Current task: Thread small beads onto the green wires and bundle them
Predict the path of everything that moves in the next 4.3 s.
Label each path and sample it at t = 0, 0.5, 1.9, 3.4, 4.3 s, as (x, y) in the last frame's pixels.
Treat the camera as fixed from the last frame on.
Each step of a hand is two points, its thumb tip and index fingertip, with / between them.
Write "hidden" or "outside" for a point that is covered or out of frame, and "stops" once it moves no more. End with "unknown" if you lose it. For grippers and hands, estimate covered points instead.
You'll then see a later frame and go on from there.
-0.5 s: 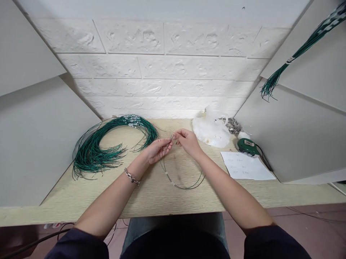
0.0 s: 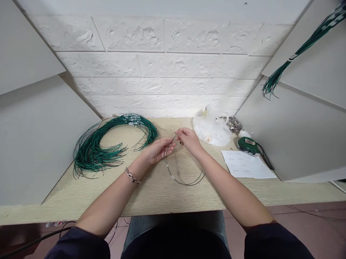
thin green beaded wire strand: (187, 184) (187, 167) (180, 166) (180, 174) (183, 176)
left hand: (172, 140)/(174, 142) (171, 139)/(174, 141) (169, 133)/(163, 140) (167, 138)/(168, 142) (166, 135)/(167, 137)
right hand: (176, 131)/(177, 136) (199, 117)/(198, 122) (198, 119)/(198, 121) (193, 119)/(192, 122) (183, 126)/(183, 125)

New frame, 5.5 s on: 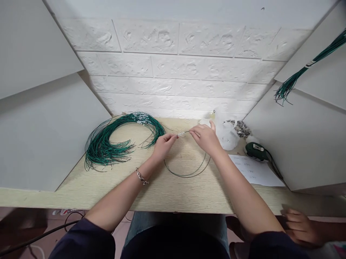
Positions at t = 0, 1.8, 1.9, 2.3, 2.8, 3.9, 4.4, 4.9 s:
thin green beaded wire strand: (187, 176) (212, 97) (193, 103) (123, 101) hidden hidden hidden hidden
left hand: (178, 136)/(179, 140) (155, 129)/(157, 135) (137, 124)/(140, 130) (99, 106)/(95, 99) (134, 126)/(132, 129) (148, 126)/(154, 126) (145, 120)/(149, 121) (146, 121)/(150, 119)
right hand: (190, 132)/(188, 134) (232, 89)/(226, 91) (222, 96)/(218, 98) (152, 113)/(152, 116) (150, 118)/(151, 121) (153, 122)/(153, 125) stops

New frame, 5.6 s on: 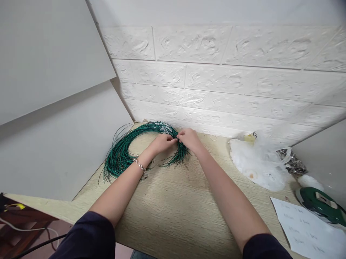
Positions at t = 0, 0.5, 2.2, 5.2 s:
large curved bundle of green beaded wires: (136, 132) (137, 131) (141, 138) (157, 143)
left hand: (177, 140)/(172, 145) (182, 147)/(176, 150) (182, 138)/(183, 137) unknown
right hand: (179, 136)/(177, 138) (180, 137)/(177, 139) (200, 136)/(195, 132) (194, 164)/(199, 160)

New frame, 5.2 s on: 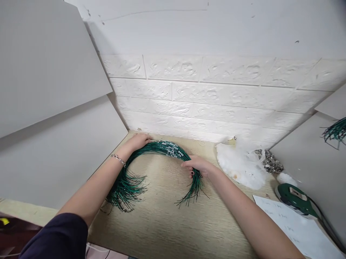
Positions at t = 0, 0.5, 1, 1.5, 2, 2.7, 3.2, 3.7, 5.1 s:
right hand: (181, 166)/(186, 163) (182, 165)/(187, 164) (182, 164)/(186, 163) (181, 163)/(184, 162) (181, 161)/(186, 163) (196, 145)/(184, 162) stops

